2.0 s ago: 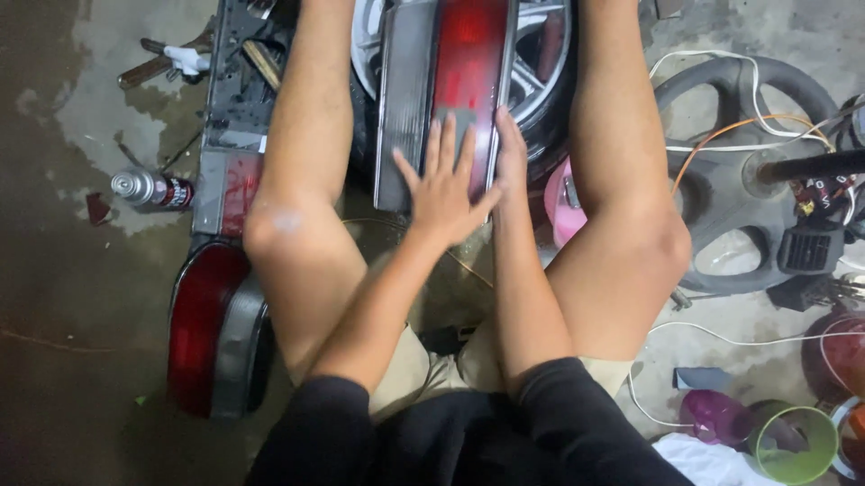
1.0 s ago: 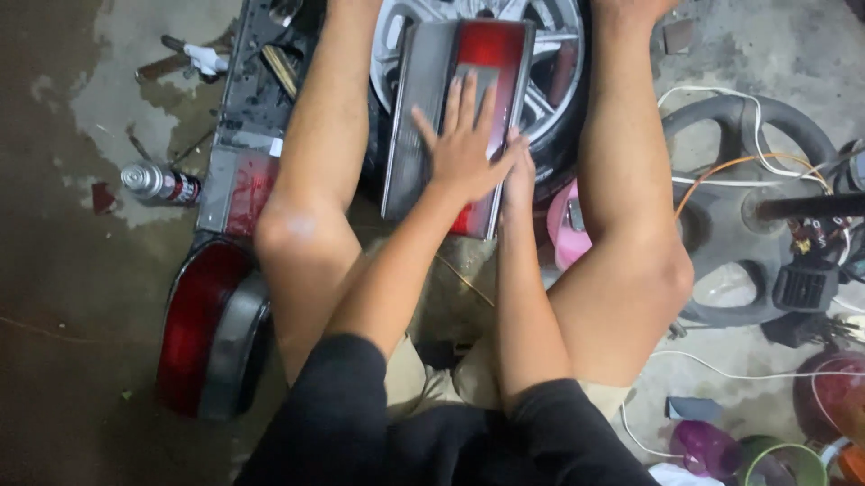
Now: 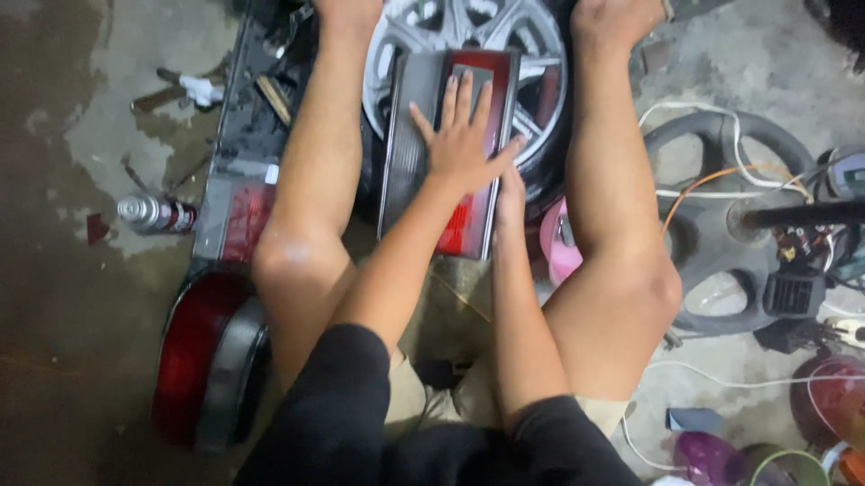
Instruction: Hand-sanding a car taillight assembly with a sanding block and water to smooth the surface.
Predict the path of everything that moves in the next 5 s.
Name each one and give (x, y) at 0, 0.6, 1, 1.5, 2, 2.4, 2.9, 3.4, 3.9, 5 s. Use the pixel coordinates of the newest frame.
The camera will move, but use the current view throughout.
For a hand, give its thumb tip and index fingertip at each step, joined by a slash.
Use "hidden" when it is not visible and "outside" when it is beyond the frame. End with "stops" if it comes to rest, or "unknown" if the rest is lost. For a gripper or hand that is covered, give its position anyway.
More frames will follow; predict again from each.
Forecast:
small gray sandpaper piece: (472, 84) (465, 205) (491, 76) (469, 186) (490, 123) (471, 172) (477, 136) (478, 111) (467, 183) (478, 150)
rectangular red and clear taillight: (447, 151) (452, 153) (455, 153) (457, 159) (463, 157) (457, 161) (458, 158) (461, 146) (465, 142) (463, 134)
left hand: (510, 148)/(487, 90) (505, 258)/(482, 205) (533, 131)/(505, 83) (512, 238)/(483, 188) (524, 185)/(501, 131) (512, 226)/(486, 174) (516, 197)/(490, 142) (518, 175)/(491, 119) (511, 243)/(483, 185) (512, 208)/(495, 155)
right hand: (504, 152)/(501, 146) (508, 151)/(502, 148) (511, 154)/(506, 147) (513, 152)/(508, 150) (517, 153)/(514, 146) (514, 157)/(512, 151) (516, 154)/(512, 150) (515, 145)/(511, 140) (516, 140)/(509, 140) (515, 135)/(506, 137)

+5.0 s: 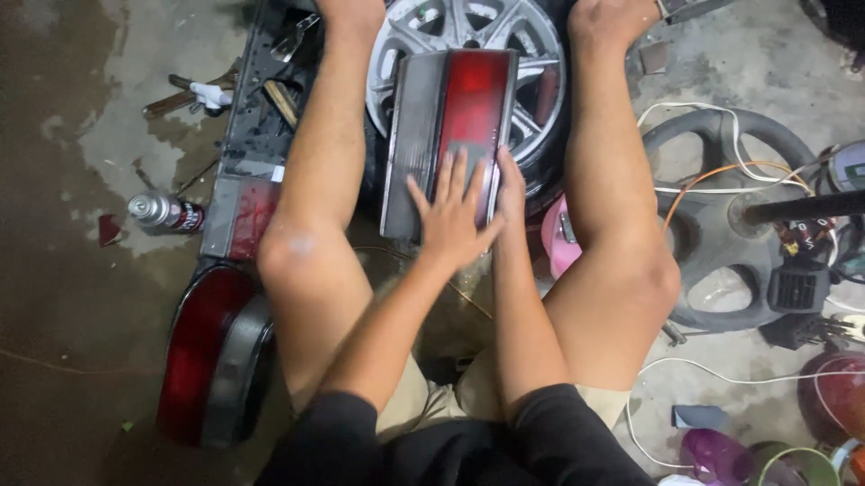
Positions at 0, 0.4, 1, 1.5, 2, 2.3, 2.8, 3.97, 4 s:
small gray sandpaper piece: (464, 161) (478, 148) (488, 104) (469, 197) (475, 143) (464, 193) (471, 154) (468, 163) (469, 150)
left hand: (499, 217)/(481, 166) (511, 205)/(495, 154) (526, 159)/(503, 112) (505, 245)/(484, 196) (509, 202)/(492, 148) (500, 252)/(485, 200) (509, 207)/(488, 156) (501, 219)/(487, 169) (508, 204)/(489, 155)
right hand: (500, 146)/(492, 148) (527, 161)/(498, 161) (549, 170)/(510, 154) (546, 171)/(498, 155) (547, 170)/(499, 158) (543, 171)/(496, 156) (538, 178)/(489, 160) stops

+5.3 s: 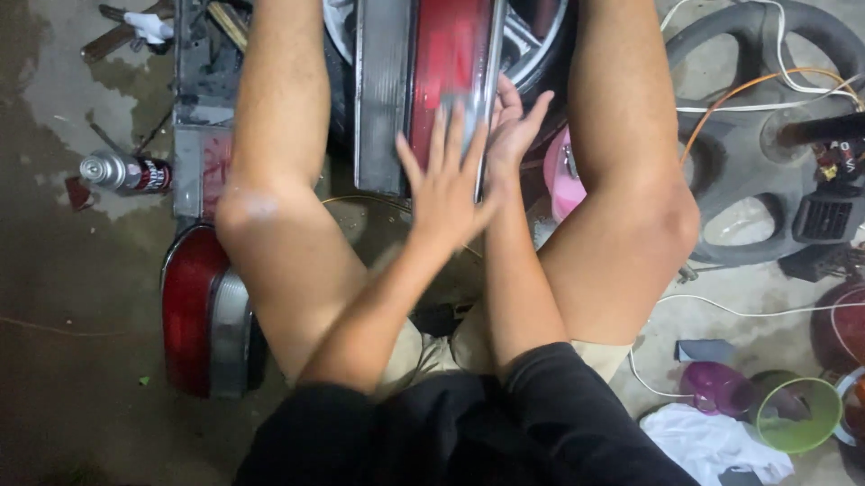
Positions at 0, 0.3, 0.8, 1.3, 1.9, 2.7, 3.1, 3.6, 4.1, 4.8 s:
small gray sandpaper piece: (454, 113) (457, 98) (456, 174) (467, 80) (471, 63) (459, 140) (458, 144) (457, 143) (454, 168) (438, 116)
left hand: (505, 176)/(478, 114) (499, 165)/(477, 105) (498, 228)/(473, 173) (516, 149)/(488, 87) (519, 135)/(494, 71) (499, 199)/(480, 143) (501, 203)/(476, 148) (499, 201)/(478, 149) (485, 217)/(470, 167) (485, 181)/(458, 114)

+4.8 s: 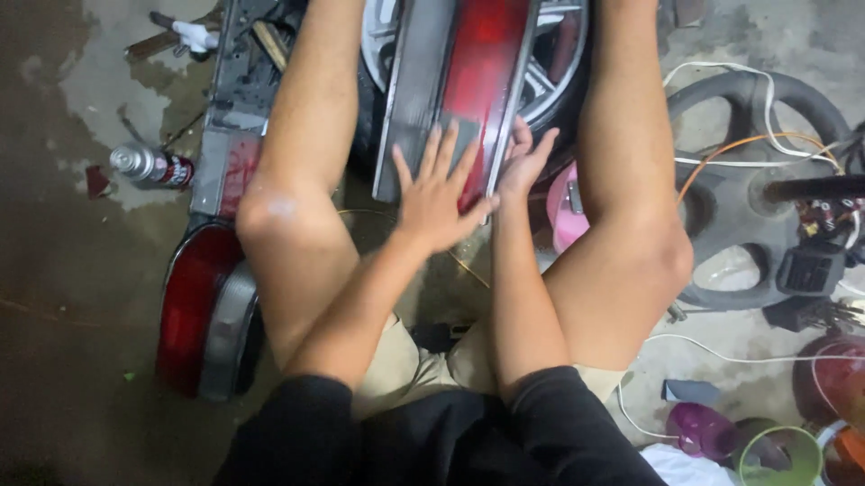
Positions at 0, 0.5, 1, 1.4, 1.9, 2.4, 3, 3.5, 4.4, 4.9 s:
small gray sandpaper piece: (456, 138) (468, 157) (485, 4) (458, 126) (495, 4) (470, 117) (482, 77) (466, 128) (481, 112) (517, 23)
rectangular red and clear taillight: (456, 94) (471, 99) (469, 98) (462, 97) (467, 97) (463, 110) (465, 97) stops
left hand: (494, 202)/(475, 138) (507, 222)/(485, 156) (535, 63)/(504, 1) (499, 201)/(479, 128) (540, 73)/(516, 3) (505, 187)/(489, 122) (517, 155)/(498, 82) (506, 195)/(484, 128) (515, 181)/(499, 121) (559, 108)/(538, 36)
right hand: (559, 130)/(512, 111) (564, 118)/(512, 105) (532, 103)/(507, 100) (532, 94)/(516, 93) (529, 85)/(519, 91) (530, 101)/(509, 111) (532, 106)/(510, 98) (531, 101)/(508, 98) (531, 99)/(519, 101) (531, 103)/(518, 105)

